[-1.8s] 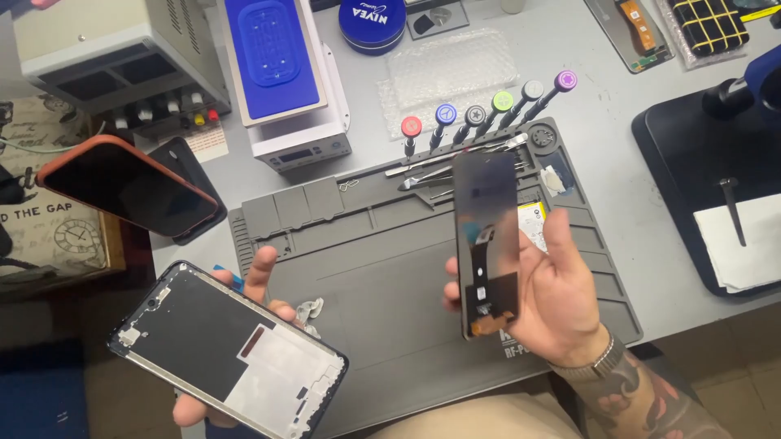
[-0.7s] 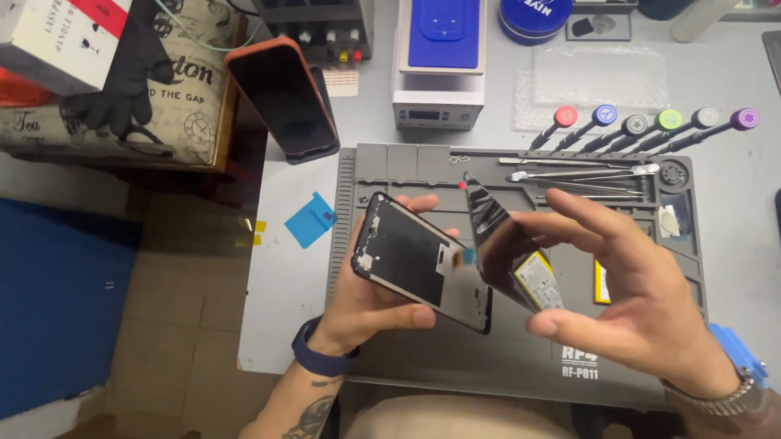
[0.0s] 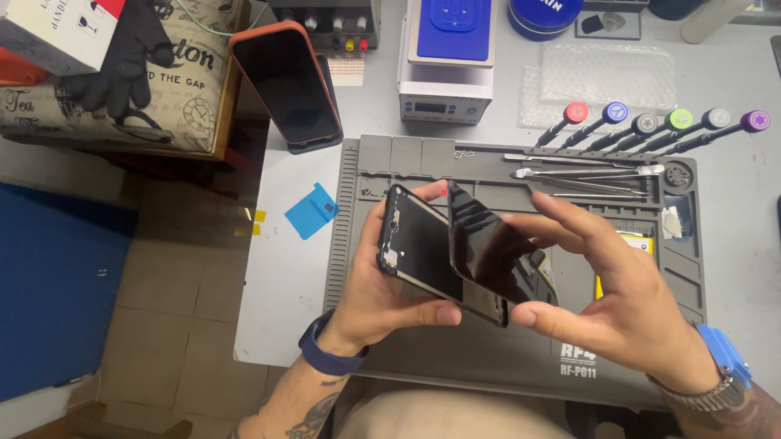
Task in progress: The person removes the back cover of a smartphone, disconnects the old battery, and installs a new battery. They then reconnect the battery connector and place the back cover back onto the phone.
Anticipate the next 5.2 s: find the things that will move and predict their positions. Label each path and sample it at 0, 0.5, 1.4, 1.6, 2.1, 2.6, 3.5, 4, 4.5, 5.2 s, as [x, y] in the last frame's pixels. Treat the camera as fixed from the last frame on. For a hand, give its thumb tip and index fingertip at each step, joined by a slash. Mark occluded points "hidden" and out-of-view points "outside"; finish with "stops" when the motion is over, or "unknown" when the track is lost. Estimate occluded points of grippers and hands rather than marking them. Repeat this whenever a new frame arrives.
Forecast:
smartphone chassis: [437, 259] [449, 257] [451, 247] [450, 245] [446, 244] [444, 245] [449, 243] [451, 242] [452, 251] [422, 248]
phone display panel: [497, 249] [482, 234] [474, 219] [475, 216] [468, 218] [465, 226] [462, 234] [459, 237] [459, 248] [422, 245]
left hand: [458, 314]/[426, 200] [464, 300]/[432, 189] [470, 284]/[431, 187] [470, 281]/[427, 182] [470, 282]/[432, 195] [468, 281]/[435, 183] [458, 288]/[431, 182] [458, 297]/[436, 189] [456, 307]/[435, 196] [359, 239]/[412, 176]
right hand: [517, 314]/[539, 196] [507, 291]/[525, 182] [494, 280]/[520, 175] [495, 277]/[520, 175] [489, 282]/[515, 177] [486, 286]/[511, 179] [478, 302]/[499, 195] [473, 310]/[487, 206] [472, 328]/[468, 239] [502, 293]/[507, 262]

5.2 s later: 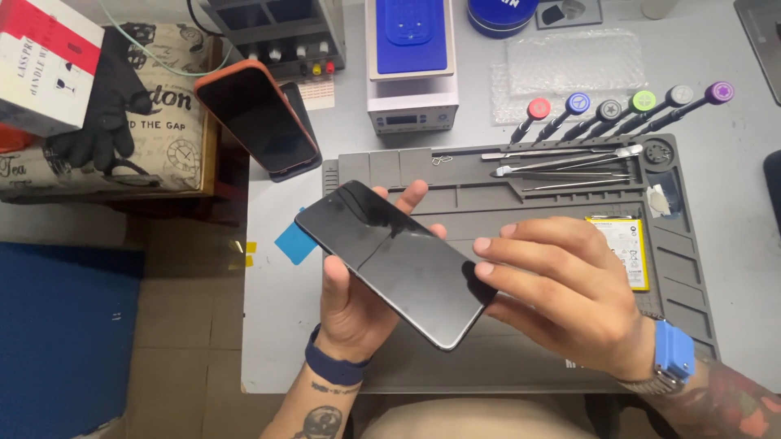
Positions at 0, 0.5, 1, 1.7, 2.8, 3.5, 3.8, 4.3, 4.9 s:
smartphone chassis: [398, 265] [397, 268] [418, 273] [432, 286] [438, 279] [507, 259] [505, 291] [501, 343] [461, 296]
phone display panel: [398, 262] [397, 265] [420, 270] [436, 283] [442, 275] hidden hidden hidden hidden
left hand: [333, 265]/[382, 195] [331, 269]/[384, 194] [410, 311]/[400, 205] [441, 352]/[408, 223] [451, 324]/[404, 217] [446, 316]/[378, 232] [502, 345]/[546, 333] [501, 370]/[542, 374] [434, 322]/[471, 271]
right hand: [483, 299]/[484, 268] [490, 297]/[499, 280] [532, 282]/[531, 259] [463, 367]/[469, 288] [465, 333]/[478, 257] [540, 295]/[502, 226] [544, 303]/[488, 256] [527, 339]/[465, 312] [711, 235]/[610, 258]

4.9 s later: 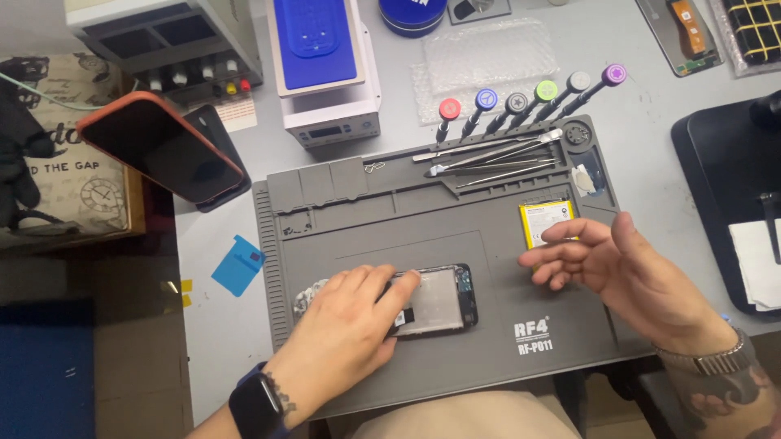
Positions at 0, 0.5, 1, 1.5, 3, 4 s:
smartphone chassis: [406, 304] [415, 297] [418, 296] stops
left hand: [385, 333]/[412, 277] [396, 338]/[419, 272] [368, 332]/[358, 271] [364, 332]/[356, 272] [448, 338]/[455, 288] [466, 323]/[481, 274]
right hand: [624, 211]/[542, 244] [582, 254]/[538, 257] [479, 318]/[477, 248] [476, 316]/[471, 249] [509, 318]/[518, 306] [498, 357]/[502, 319]

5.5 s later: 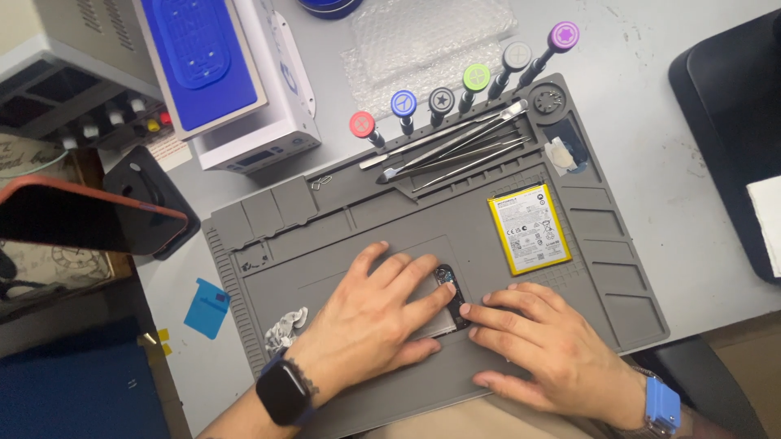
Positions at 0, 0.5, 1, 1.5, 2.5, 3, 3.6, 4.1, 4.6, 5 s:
left hand: [436, 343]/[448, 287] [458, 365]/[449, 293] [272, 324]/[255, 298] [300, 373]/[268, 345] [371, 320]/[361, 340] [359, 321]/[352, 337] [363, 320]/[359, 341] [329, 340]/[312, 370] [316, 357]/[329, 349] [334, 364]/[335, 333]
right hand: [472, 378]/[475, 337] [471, 379]/[473, 336] [534, 365]/[536, 370] [422, 385]/[415, 361] [405, 363]/[397, 319] [405, 350]/[393, 291] [407, 348]/[391, 289] [403, 349]/[390, 300] [393, 361]/[386, 312] [380, 350]/[362, 328]

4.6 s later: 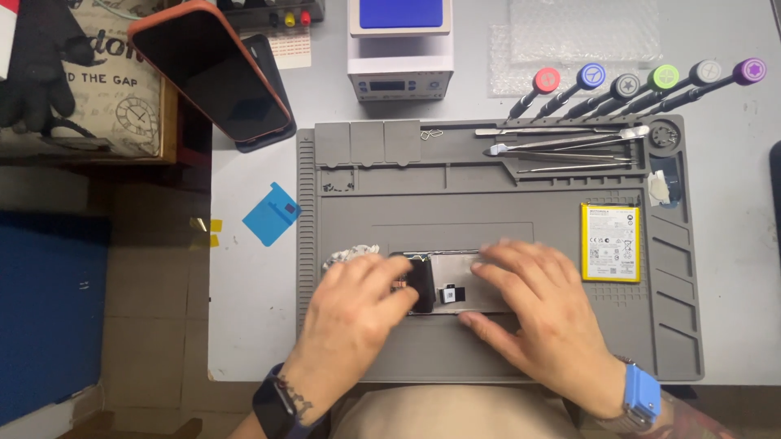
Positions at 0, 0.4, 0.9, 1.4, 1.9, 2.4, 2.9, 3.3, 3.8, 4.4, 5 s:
left hand: [393, 290]/[407, 286] [424, 298]/[438, 267] [410, 286]/[434, 263] [448, 299]/[446, 292] [465, 303]/[456, 295] [465, 302]/[460, 300] [474, 305]/[462, 295] [465, 298]/[458, 303] [463, 294]/[458, 294] [468, 299]/[459, 302] [468, 297]/[461, 306]
right hand: [462, 318]/[475, 269] [449, 305]/[443, 278] [448, 306]/[443, 281] [493, 301]/[486, 280] [492, 302]/[484, 277] [493, 301]/[484, 279] [491, 303]/[486, 284] [490, 307]/[486, 285] [477, 315]/[483, 284] [491, 303]/[489, 287] [488, 305]/[489, 288]

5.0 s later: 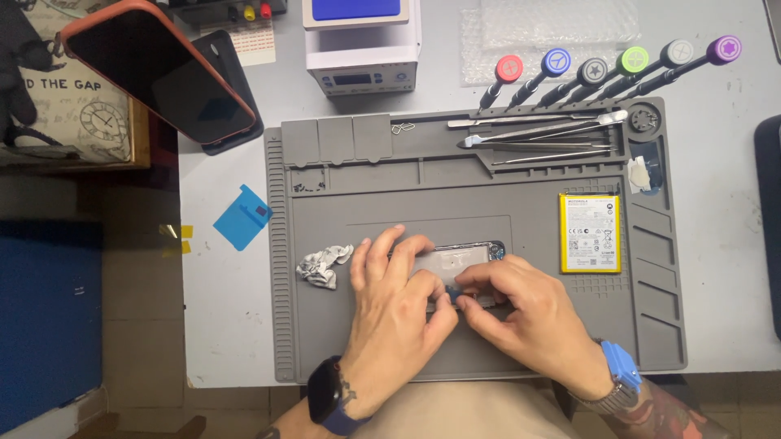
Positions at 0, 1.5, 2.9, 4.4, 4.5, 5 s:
left hand: [442, 297]/[434, 305] [360, 294]/[357, 285] [382, 308]/[378, 285] stops
right hand: [464, 302]/[463, 286] [414, 304]/[422, 302] [424, 306]/[401, 297] [424, 308]/[403, 294] [424, 309]/[402, 294] [418, 308]/[400, 291]

